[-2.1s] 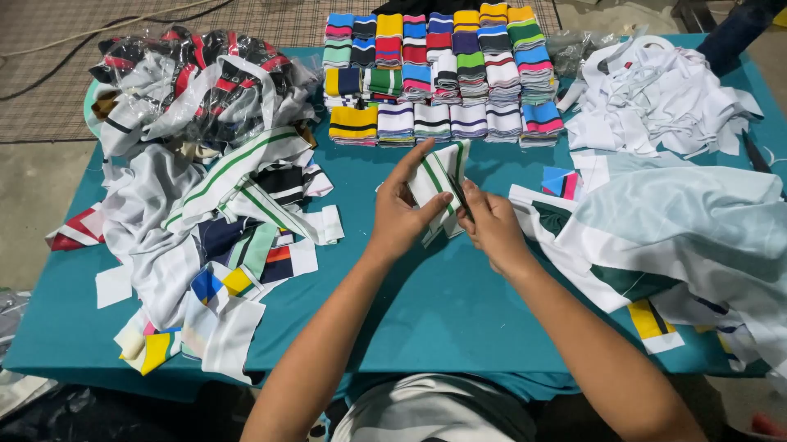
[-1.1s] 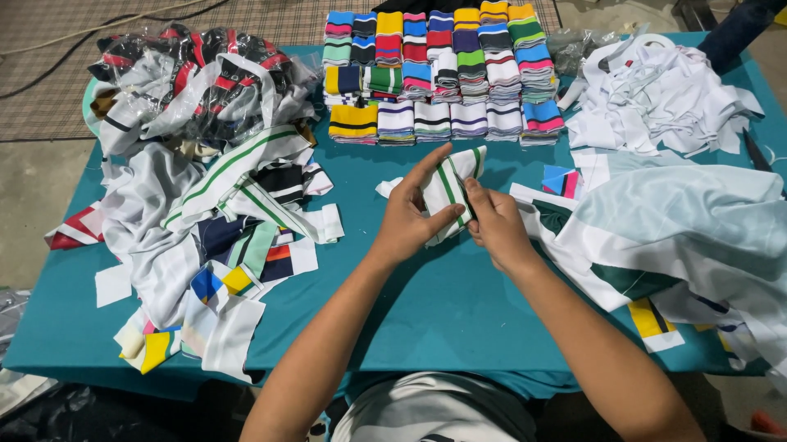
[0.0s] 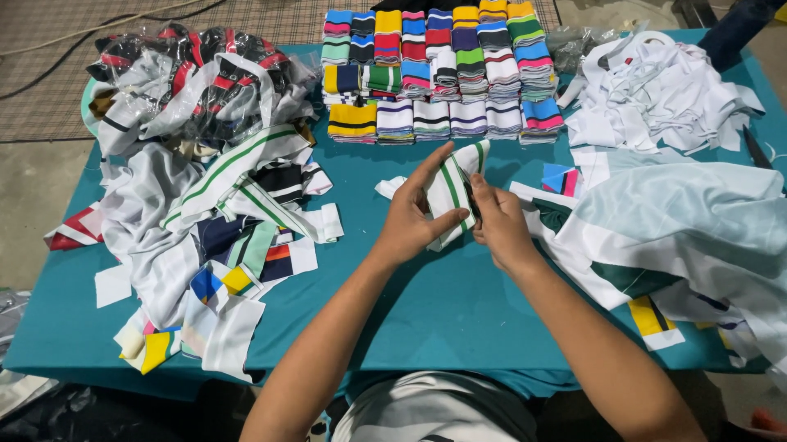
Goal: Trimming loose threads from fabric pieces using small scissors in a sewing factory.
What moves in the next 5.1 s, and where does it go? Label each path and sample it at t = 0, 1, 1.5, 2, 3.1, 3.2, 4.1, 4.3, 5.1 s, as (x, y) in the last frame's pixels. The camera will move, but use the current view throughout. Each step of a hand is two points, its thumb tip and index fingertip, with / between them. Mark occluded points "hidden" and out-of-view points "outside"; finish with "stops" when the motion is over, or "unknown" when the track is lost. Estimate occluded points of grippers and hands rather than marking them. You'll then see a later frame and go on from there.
white fabric strip with green stripes: (450, 190) (457, 196) (458, 197) (453, 193) (446, 209) (444, 209) (442, 190) stops
small red-handled thread snips: (472, 201) (478, 203) (479, 203) (473, 200) (496, 180) (484, 188) (500, 176) (490, 179) (489, 174)
left hand: (466, 210)/(448, 140) (474, 223)/(458, 146) (473, 222)/(460, 143) (470, 214)/(452, 139) (429, 175)/(434, 136) (428, 174)/(432, 134) (432, 182)/(422, 135) (445, 190)/(430, 138) (425, 172)/(410, 130)
right hand: (474, 173)/(476, 217) (480, 172)/(479, 217) (479, 172)/(479, 220) (477, 176)/(471, 215) (462, 185)/(476, 202) (450, 202)/(464, 211) (467, 180)/(472, 172) (453, 181)/(464, 168) (498, 165)/(478, 177)

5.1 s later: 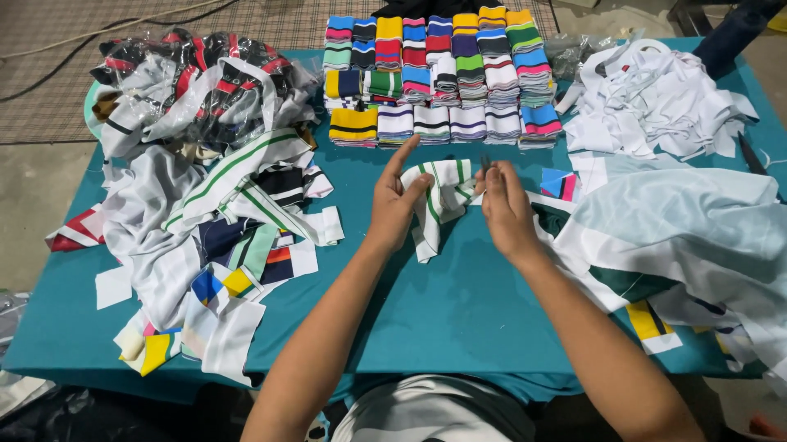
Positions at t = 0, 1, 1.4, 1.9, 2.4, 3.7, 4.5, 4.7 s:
small red-handled thread snips: (488, 178) (459, 205) (458, 202) (467, 204) (466, 205) (465, 206) (457, 205) (452, 210)
left hand: (425, 176)/(411, 134) (456, 202)/(431, 137) (453, 198)/(425, 135) (466, 210)/(443, 142) (467, 211)/(443, 145) (453, 208)/(443, 144) (422, 171)/(419, 138) (410, 173)/(418, 144)
right hand: (497, 169)/(477, 181) (464, 187)/(458, 224) (466, 186)/(462, 227) (470, 183)/(468, 225) (469, 184)/(464, 225) (469, 185)/(467, 224) (461, 186)/(454, 227) (456, 184)/(444, 229)

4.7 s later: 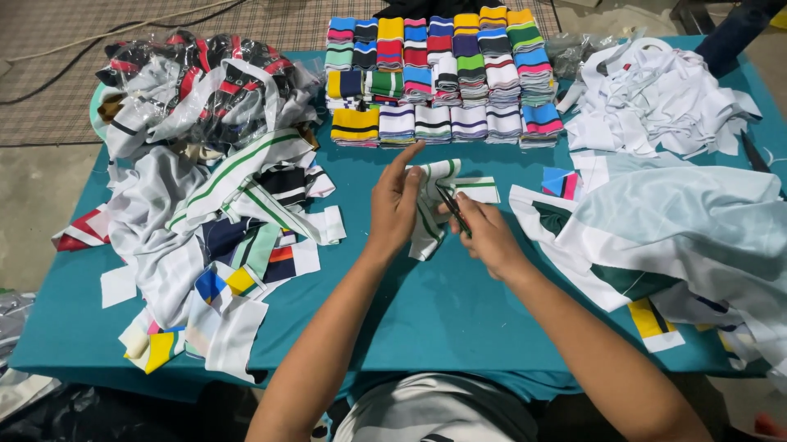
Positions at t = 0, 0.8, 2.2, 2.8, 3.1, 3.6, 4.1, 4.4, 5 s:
white fabric strip with green stripes: (432, 199) (436, 187) (437, 184) (440, 187) (435, 185) (437, 185) (435, 185) (434, 184) (446, 192)
left hand: (412, 172)/(420, 143) (451, 199)/(432, 136) (446, 195)/(421, 128) (458, 202)/(431, 134) (452, 196)/(423, 130) (456, 201)/(428, 132) (456, 200)/(428, 131) (451, 199)/(421, 131) (461, 208)/(436, 135)
right hand: (458, 183)/(445, 227) (465, 193)/(449, 195) (472, 190)/(455, 211) (466, 190)/(453, 216) (466, 193)/(449, 213) (467, 190)/(452, 215) (467, 192)/(452, 206) (465, 191)/(450, 214) (469, 185)/(471, 221)

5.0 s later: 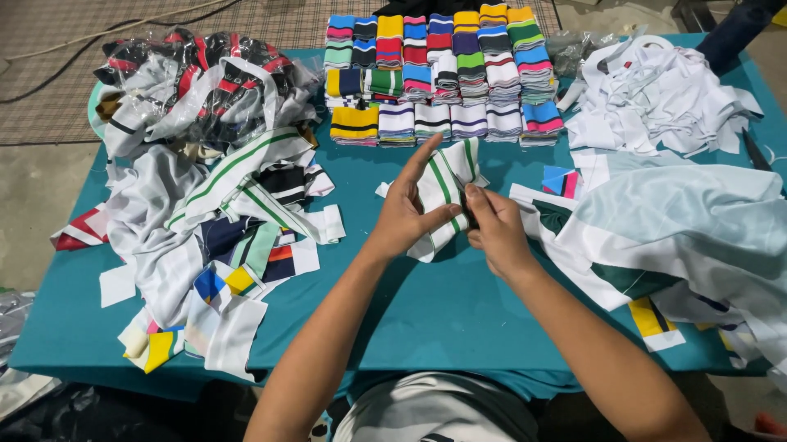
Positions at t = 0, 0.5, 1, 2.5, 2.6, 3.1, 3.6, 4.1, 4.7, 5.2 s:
white fabric strip with green stripes: (445, 190) (443, 188) (437, 185) (444, 200) (444, 196) (444, 193) (439, 187) (454, 199) (470, 221) (483, 196)
small red-handled thread snips: (467, 204) (466, 204) (463, 204) (464, 203) (464, 203) (465, 204) (475, 199) (510, 174) (523, 166) (553, 158)
left hand: (461, 207)/(435, 133) (460, 206)/(435, 132) (457, 201)/(427, 129) (438, 189)/(428, 132) (440, 189)/(429, 129) (450, 204)/(436, 134) (449, 199)/(439, 133) (463, 203)/(459, 146) (467, 206)/(482, 198) (460, 220)/(460, 203)
right hand: (469, 183)/(470, 220) (467, 186)/(462, 216) (466, 187)/(454, 215) (469, 186)/(461, 216) (469, 188)/(458, 217) (466, 185)/(465, 220) (481, 179)/(461, 195) (471, 189)/(489, 180) (498, 165)/(498, 164) (510, 156)/(533, 163)

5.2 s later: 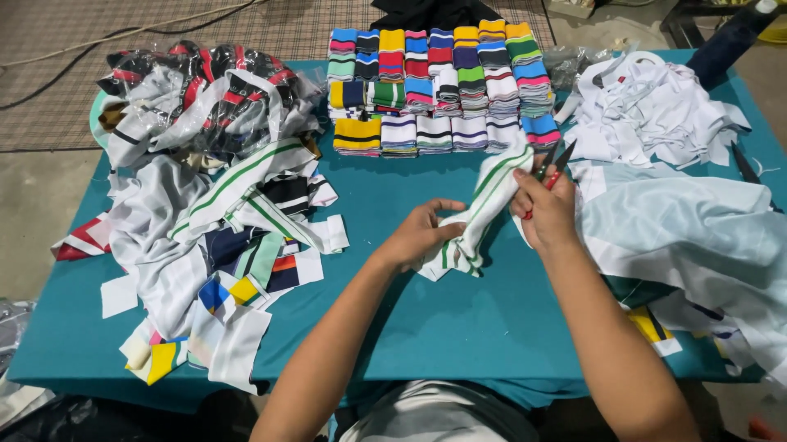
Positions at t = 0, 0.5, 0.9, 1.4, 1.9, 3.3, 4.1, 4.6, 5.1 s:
white fabric strip with green stripes: (484, 206) (457, 235) (437, 230) (448, 224) (436, 229) (424, 216) (418, 217) (429, 215) (433, 216)
small red-handled thread snips: (552, 169) (485, 191) (477, 201) (485, 187) (477, 199) (453, 220) (447, 218) (453, 217) (456, 217)
left hand: (462, 230)/(462, 213) (472, 241)/(473, 248) (422, 181)/(427, 211) (442, 195)/(452, 206) (442, 202)/(443, 207) (430, 200)/(422, 189) (417, 194)/(367, 161) (430, 204)/(416, 153) (444, 219)/(436, 166)
right hand: (510, 168)/(533, 175) (472, 181)/(457, 177) (450, 223)/(450, 207) (460, 192)/(457, 183) (453, 219)/(457, 209) (455, 198)/(452, 244) (453, 202)/(440, 233) (451, 196)/(450, 243) (457, 201)/(453, 234)

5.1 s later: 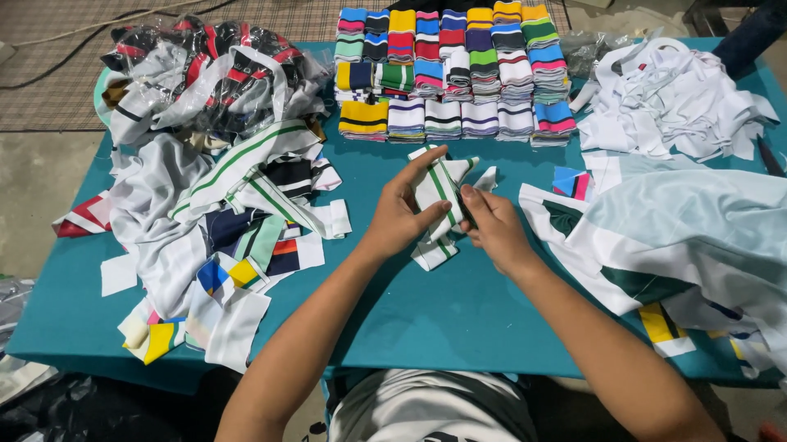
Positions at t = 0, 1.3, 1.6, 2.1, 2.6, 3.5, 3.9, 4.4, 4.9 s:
left hand: (451, 204)/(444, 147) (447, 199)/(434, 137) (446, 198)/(431, 137) (448, 202)/(435, 139) (451, 206)/(441, 142) (459, 211)/(450, 148) (454, 211)/(448, 146) (460, 218)/(455, 153) (463, 217)/(456, 149)
right hand: (465, 186)/(459, 222) (465, 188)/(449, 197) (464, 190)/(449, 202) (464, 189)/(450, 200) (467, 189)/(452, 198) (470, 184)/(465, 218) stops

